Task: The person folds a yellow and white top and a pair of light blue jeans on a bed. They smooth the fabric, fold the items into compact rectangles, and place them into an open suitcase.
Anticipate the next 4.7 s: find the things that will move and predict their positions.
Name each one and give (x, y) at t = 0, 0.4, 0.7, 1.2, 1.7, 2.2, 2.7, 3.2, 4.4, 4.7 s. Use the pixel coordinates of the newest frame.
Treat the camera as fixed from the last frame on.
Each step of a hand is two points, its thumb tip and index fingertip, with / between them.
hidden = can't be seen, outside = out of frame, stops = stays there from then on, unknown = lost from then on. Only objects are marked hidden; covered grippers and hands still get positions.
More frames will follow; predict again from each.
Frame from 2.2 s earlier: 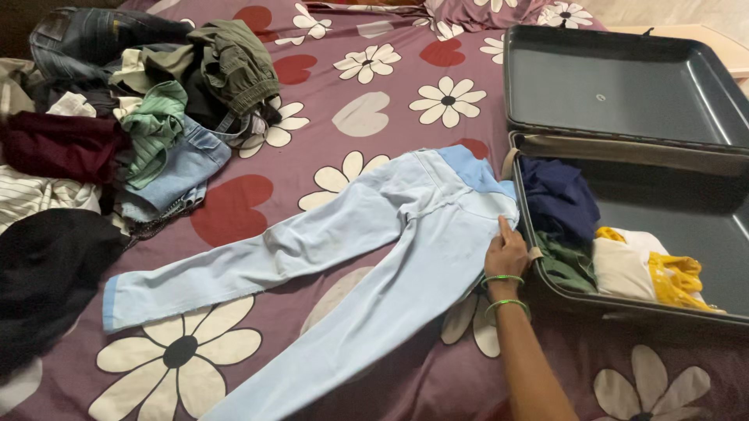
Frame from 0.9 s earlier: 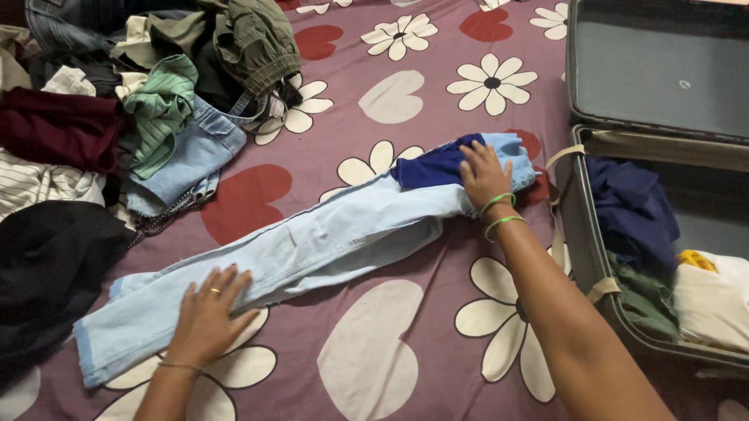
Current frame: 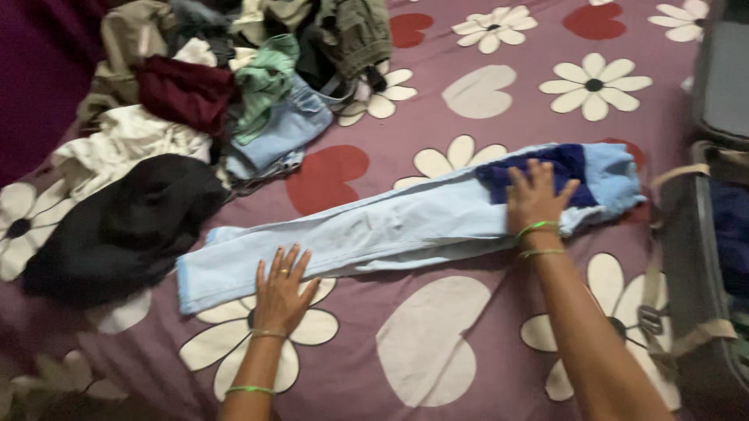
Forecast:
left hand: (317, 280)/(307, 250) (293, 263)/(279, 240) (256, 260)/(231, 242) (319, 235)/(296, 208) (409, 238)/(385, 206) (399, 241)/(381, 211) (401, 240)/(382, 211) (401, 240)/(383, 210) (391, 269)/(369, 233) (388, 273)/(367, 238)
right hand: (510, 191)/(512, 170) (420, 224)/(425, 198) (420, 227)/(425, 201) (417, 225)/(422, 199) (419, 222)/(421, 196) (528, 180)/(532, 190) (558, 181)/(570, 162) (548, 178)/(563, 158) (392, 266)/(387, 241) (391, 270)/(384, 246)

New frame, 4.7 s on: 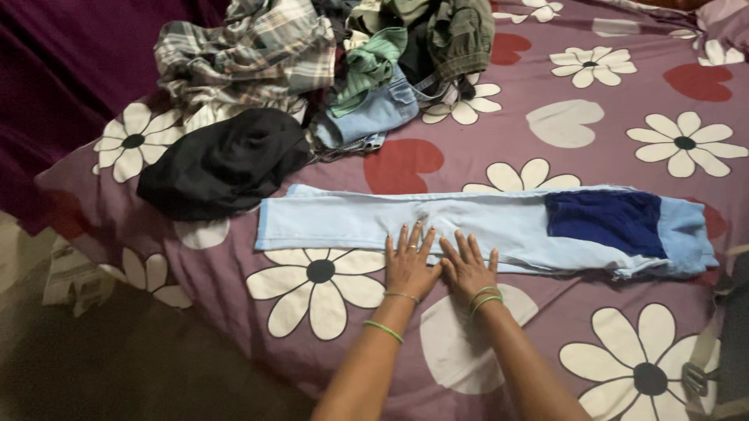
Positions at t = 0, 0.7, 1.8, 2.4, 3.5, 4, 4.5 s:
light blue jeans with dark blue pockets: (486, 228) (493, 226) (502, 226) (549, 226) (547, 224) (542, 228) (535, 235)
left hand: (444, 265)/(432, 227) (337, 228)/(326, 202) (310, 202)/(301, 190) (466, 205)/(452, 181) (434, 231)/(435, 204) (408, 221)/(393, 194) (382, 230)/(374, 223)
right hand: (445, 264)/(443, 240) (441, 274)/(442, 247) (466, 295)/(467, 274) (471, 294)/(473, 273) (439, 238)/(444, 214) (442, 247)/(452, 221) (441, 266)/(445, 241)

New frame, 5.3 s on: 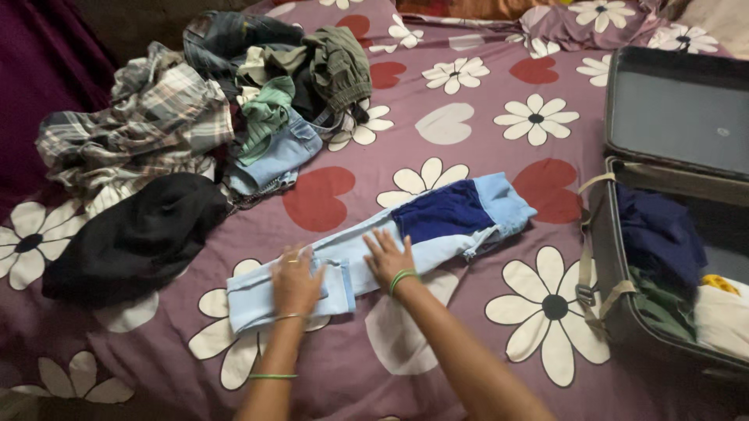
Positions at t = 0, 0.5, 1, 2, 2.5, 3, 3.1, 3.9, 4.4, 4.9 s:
light blue jeans with dark blue pockets: (380, 248) (371, 240) (371, 244) (384, 242) (393, 239) (398, 240) (400, 239) (406, 235) (431, 226) (431, 225)
left hand: (324, 268)/(309, 251) (352, 264)/(337, 240) (354, 264)/(339, 238) (360, 264)/(345, 240) (363, 265)/(347, 242) (343, 262)/(333, 243) (317, 267)/(307, 248) (276, 246)/(255, 233) (397, 231)/(380, 209) (402, 232)/(395, 213)
right hand: (366, 258)/(364, 235) (426, 209)/(430, 186) (463, 195)/(456, 187) (442, 251)/(445, 227) (441, 261)/(445, 231) stops

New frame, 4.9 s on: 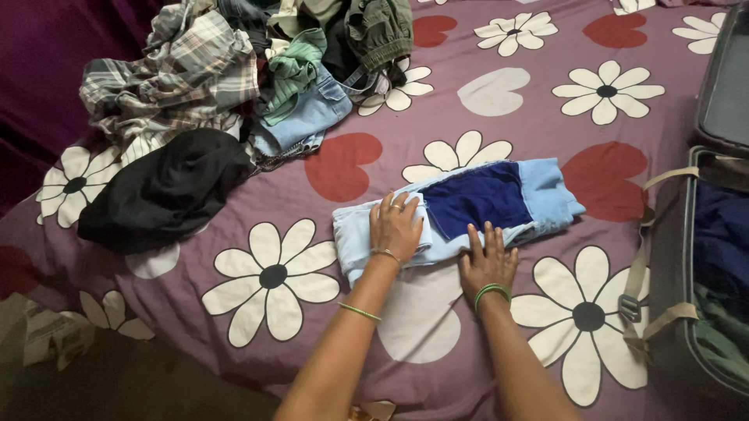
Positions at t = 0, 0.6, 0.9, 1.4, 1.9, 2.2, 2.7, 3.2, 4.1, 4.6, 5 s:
light blue jeans with dark blue pockets: (456, 214) (444, 218) (432, 220) (427, 222) (432, 225) (437, 224) (416, 222) (397, 227) (375, 228) (385, 231) (386, 233)
left hand: (422, 220)/(416, 198) (422, 237)/(414, 208) (417, 238)/(408, 209) (413, 239)/(405, 210) (413, 240)/(406, 211) (414, 241)/(406, 212) (412, 240)/(404, 211) (415, 250)/(411, 239) (386, 278)/(377, 279) (395, 223)/(385, 195) (391, 232)/(383, 204)
right hand: (465, 256)/(473, 223) (460, 256)/(468, 224) (454, 257)/(461, 225) (453, 254)/(465, 225) (545, 224)/(564, 227) (543, 212)/(549, 217) (474, 210)/(482, 188) (401, 262)/(386, 252) (398, 264)/(379, 246) (404, 217)/(407, 194) (400, 227)/(402, 202)

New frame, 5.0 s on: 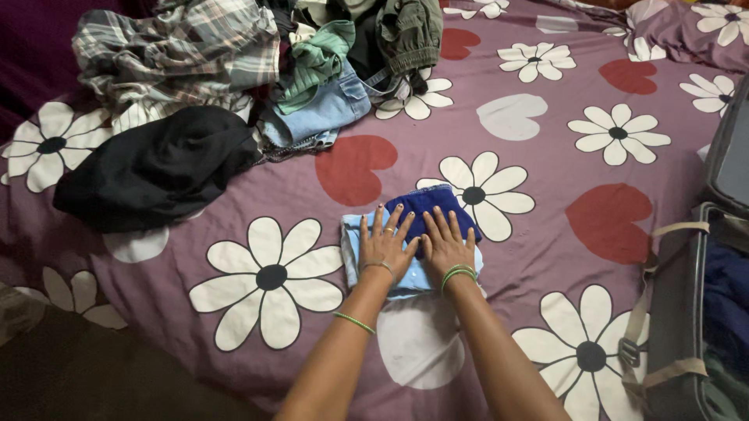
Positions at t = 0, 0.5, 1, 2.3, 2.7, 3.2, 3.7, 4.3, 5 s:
light blue jeans with dark blue pockets: (410, 242) (411, 242) (412, 241) (454, 278) (481, 345) (483, 342) (483, 339) (486, 339) (477, 341)
left hand: (417, 241)/(411, 213) (417, 241)/(409, 213) (402, 251)/(390, 220) (425, 285)/(383, 238) (447, 331)/(423, 279) (478, 338)/(481, 301) (479, 335)/(482, 298) (479, 333)/(484, 297) (468, 338)/(464, 300)
right hand: (424, 238)/(428, 213) (425, 237)/(427, 213) (442, 239)/(451, 216) (494, 285)/(522, 276) (559, 378)/(582, 365) (497, 341)/(502, 309) (498, 342)/(503, 310) (499, 340)/(504, 309) (505, 342)/(522, 314)

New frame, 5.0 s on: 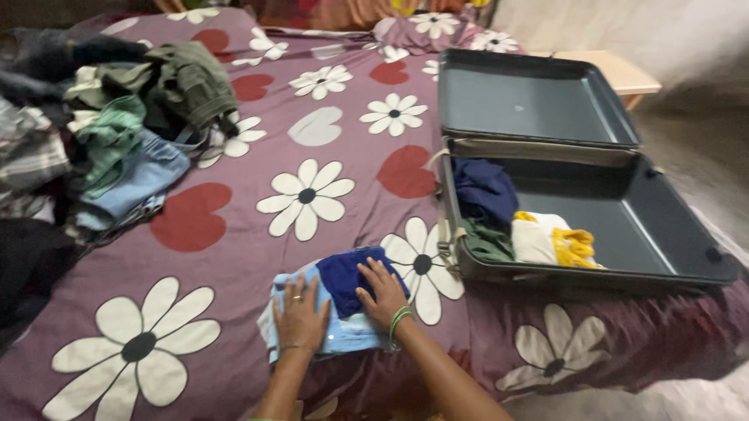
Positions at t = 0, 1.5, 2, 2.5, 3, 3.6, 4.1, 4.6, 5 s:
light blue jeans with dark blue pockets: (337, 301) (337, 286) (347, 264) (377, 243) (407, 230) (443, 214) (467, 206) (499, 199) (517, 193)
left hand: (328, 301)/(315, 274) (292, 306)/(280, 292) (303, 286)/(289, 271) (334, 264)/(321, 249) (364, 247)/(352, 231) (396, 228)/(385, 213) (422, 219)/(414, 205) (455, 208)/(448, 194) (475, 201)/(468, 188)
right hand: (359, 290)/(362, 264) (382, 288)/(385, 277) (398, 266)/(402, 255) (426, 248)/(429, 237) (454, 235)/(457, 224) (491, 222)/(494, 213) (517, 218)/(519, 209) (545, 210)/(545, 204) (561, 207)/(561, 201)

